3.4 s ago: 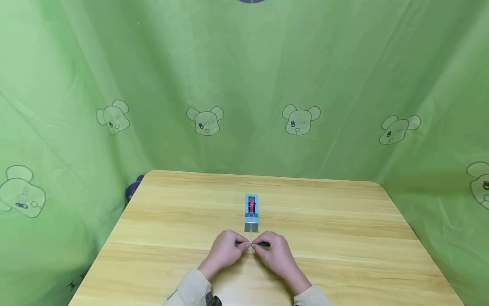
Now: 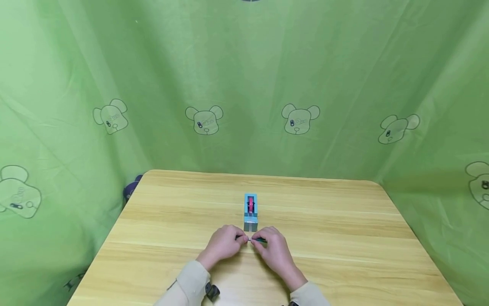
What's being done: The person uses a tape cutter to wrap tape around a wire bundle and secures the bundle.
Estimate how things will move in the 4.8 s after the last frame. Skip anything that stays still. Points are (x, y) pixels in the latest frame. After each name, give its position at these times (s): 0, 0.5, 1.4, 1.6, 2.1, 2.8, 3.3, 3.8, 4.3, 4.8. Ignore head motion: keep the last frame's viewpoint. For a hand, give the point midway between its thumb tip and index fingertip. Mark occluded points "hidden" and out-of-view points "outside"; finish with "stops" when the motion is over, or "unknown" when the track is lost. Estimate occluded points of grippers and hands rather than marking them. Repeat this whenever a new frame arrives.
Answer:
teal wire bundle: (251, 239) (251, 237) (251, 235) (251, 235) (251, 236) (251, 233) (251, 232) stops
left hand: (259, 239) (260, 237) (257, 236) (257, 236) (257, 237) (259, 233) (258, 230) (257, 232) (259, 229) (259, 228)
right hand: (263, 238) (264, 236) (264, 235) (264, 234) (264, 234) (264, 232) (264, 231) stops

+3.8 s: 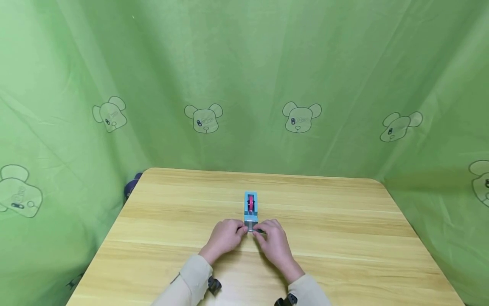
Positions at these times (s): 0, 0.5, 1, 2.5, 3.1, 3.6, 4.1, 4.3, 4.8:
left hand: (257, 231) (259, 228) (259, 227) (259, 225) (259, 225) (259, 225) (259, 224) (259, 223) (256, 217)

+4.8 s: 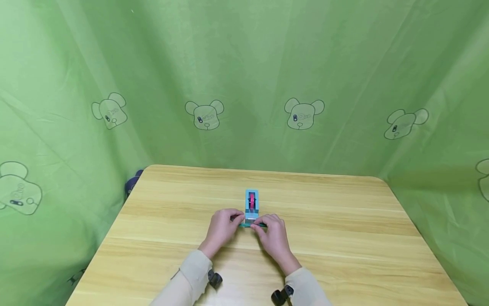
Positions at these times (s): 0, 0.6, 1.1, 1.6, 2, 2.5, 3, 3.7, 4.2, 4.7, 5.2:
left hand: (257, 215) (261, 214) (261, 214) (261, 214) (261, 215) (260, 214) (261, 215) (268, 221) stops
right hand: (264, 224) (264, 224) (264, 224) (264, 225) (263, 233) (266, 229) (266, 225) (271, 220) stops

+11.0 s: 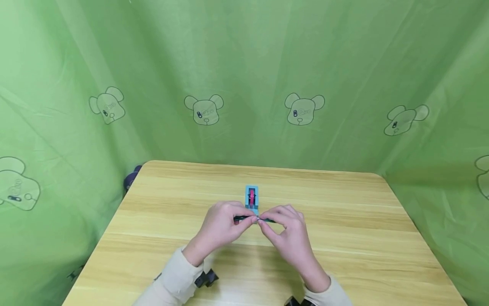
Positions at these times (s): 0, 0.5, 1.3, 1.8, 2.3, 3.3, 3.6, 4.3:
left hand: (269, 217) (270, 218) (268, 218) (268, 219) (269, 220) (260, 220) (257, 220) (253, 221)
right hand: (270, 219) (270, 219) (271, 219) (270, 219) (272, 220) (279, 222) (280, 222) (284, 225)

